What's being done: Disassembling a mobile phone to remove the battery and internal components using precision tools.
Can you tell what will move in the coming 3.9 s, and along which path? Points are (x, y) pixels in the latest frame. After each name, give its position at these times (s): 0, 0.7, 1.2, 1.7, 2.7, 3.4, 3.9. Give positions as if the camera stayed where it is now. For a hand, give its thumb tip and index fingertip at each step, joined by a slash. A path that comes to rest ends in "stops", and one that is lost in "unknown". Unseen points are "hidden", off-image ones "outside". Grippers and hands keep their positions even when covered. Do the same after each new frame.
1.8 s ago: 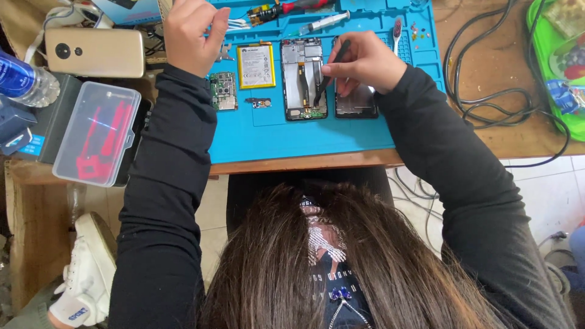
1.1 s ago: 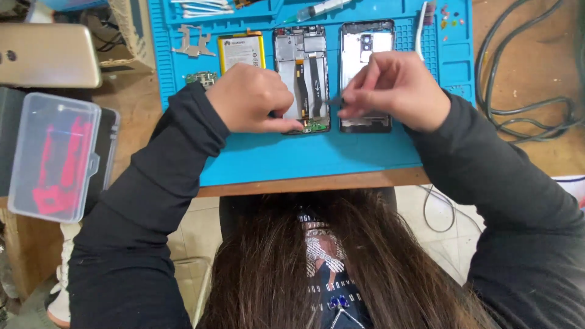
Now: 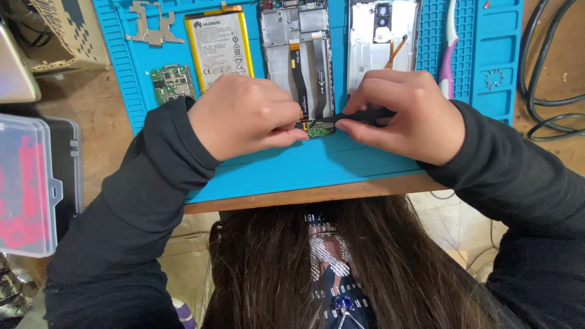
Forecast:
black curved tweezers: (356, 116) (363, 101) (364, 113) (365, 117) (362, 122) (351, 111) (361, 114)
left hand: (303, 134)/(273, 123) (304, 135)/(274, 126) (300, 128)/(307, 132) (306, 151)/(311, 140) (309, 149)/(295, 146) (308, 150)/(295, 146) (305, 148)/(309, 139)
right hand: (340, 125)/(351, 115) (348, 108)/(364, 103) (351, 121)/(368, 113) (350, 124)/(369, 115) (348, 124)/(375, 123) (349, 119)/(371, 125) (353, 118)/(374, 113)

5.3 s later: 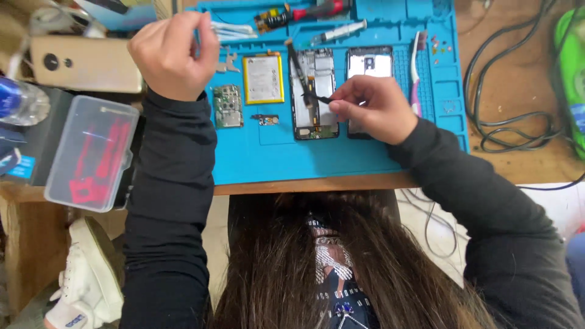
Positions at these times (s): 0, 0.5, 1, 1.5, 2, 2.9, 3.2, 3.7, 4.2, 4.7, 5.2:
black curved tweezers: (331, 101) (247, 110) (264, 117) (283, 99) (292, 96) (314, 86) (310, 88) (330, 91) (360, 101) (357, 104) (352, 107)
black flex ribbon cable: (300, 73) (213, 96) (208, 88) stops
left hand: (206, 19)/(204, 29) (139, 7)/(146, 27) (165, 11)/(167, 30) (264, 74)/(248, 70) (282, 101)/(274, 96) (304, 95)/(297, 91) (305, 93)/(293, 93) (298, 90)/(290, 79) (294, 132)/(287, 97) (296, 132)/(284, 100) (296, 133)/(284, 101)
right hand: (329, 106)/(333, 103) (243, 111)/(251, 115) (265, 114)/(272, 98) (314, 76)/(312, 75) (314, 77)/(319, 72) (316, 85)/(328, 77) (316, 85)/(330, 83) (334, 94)/(333, 85) (353, 115)/(350, 108) (348, 118)/(344, 112) (348, 119)/(343, 115)

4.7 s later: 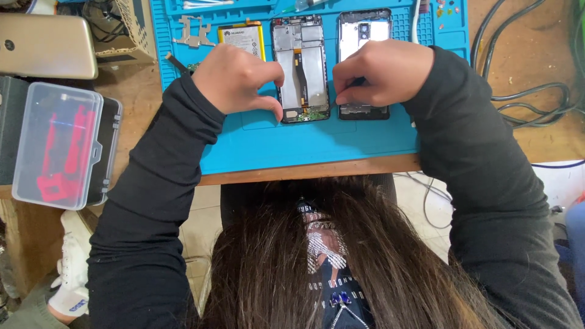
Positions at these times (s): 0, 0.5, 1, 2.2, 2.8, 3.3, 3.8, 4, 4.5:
black curved tweezers: (352, 85) (346, 88) (330, 100) (315, 74) (327, 107) (328, 111) (323, 114) (317, 95) (338, 91)
small green circuit board: (314, 114) (312, 116) (311, 118) (240, 123) stops
left hand: (285, 118)/(270, 83) (285, 119)/(270, 83) (285, 119)/(269, 83) (248, 52)/(218, 41) (284, 112)/(271, 75) (283, 98)/(287, 74) stops
right hand: (342, 101)/(338, 94) (342, 103)/(336, 98) (334, 102)/(329, 96) (302, 87)/(307, 79) (321, 123)/(326, 112) (322, 125)/(328, 114) (324, 121)/(329, 110) (326, 91)/(334, 93) (339, 106)/(335, 92)

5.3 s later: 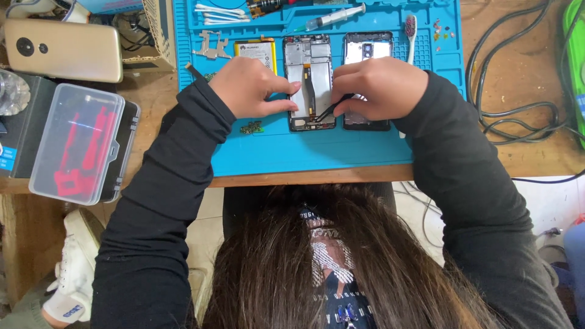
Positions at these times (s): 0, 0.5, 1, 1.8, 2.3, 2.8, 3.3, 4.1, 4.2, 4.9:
black curved tweezers: (336, 104) (334, 104) (332, 107) (334, 106) (335, 105) (358, 101) (362, 102) (355, 108) (353, 109) (351, 121)
left hand: (292, 106)/(295, 89) (292, 105)/(295, 89) (295, 104)/(290, 94) (295, 103)/(292, 93) (293, 109)/(294, 88) (286, 121)/(296, 86) (288, 121)/(294, 86) (289, 121)/(294, 89) (289, 121)/(294, 89) (288, 126)/(294, 92)
right hand: (336, 112)/(333, 103) (335, 108)/(333, 99) (334, 106)/(335, 101) (335, 108)/(335, 100) (335, 108)/(334, 100) (357, 109)/(350, 100) (362, 111)/(354, 102) (352, 120)/(349, 109) (351, 119)/(349, 109) (350, 126)/(356, 115)

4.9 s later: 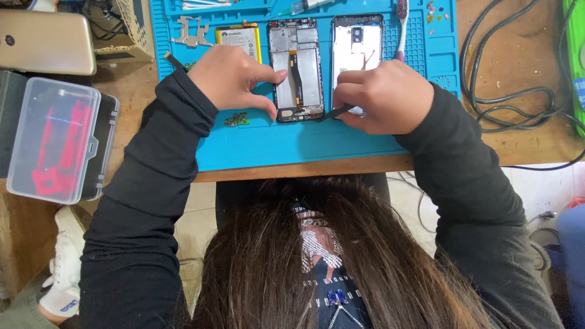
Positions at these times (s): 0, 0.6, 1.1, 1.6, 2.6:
black curved tweezers: (340, 111) (333, 113) (335, 93) (306, 119) (295, 126)
left hand: (275, 116)/(280, 80) (277, 117)/(279, 81) (278, 115)/(280, 80) (278, 104)/(282, 78) (280, 104)/(283, 76)
right hand: (339, 115)/(345, 104) (360, 86)/(354, 104) (339, 96)/(346, 86) (306, 123)/(313, 114) (300, 135)/(311, 133)

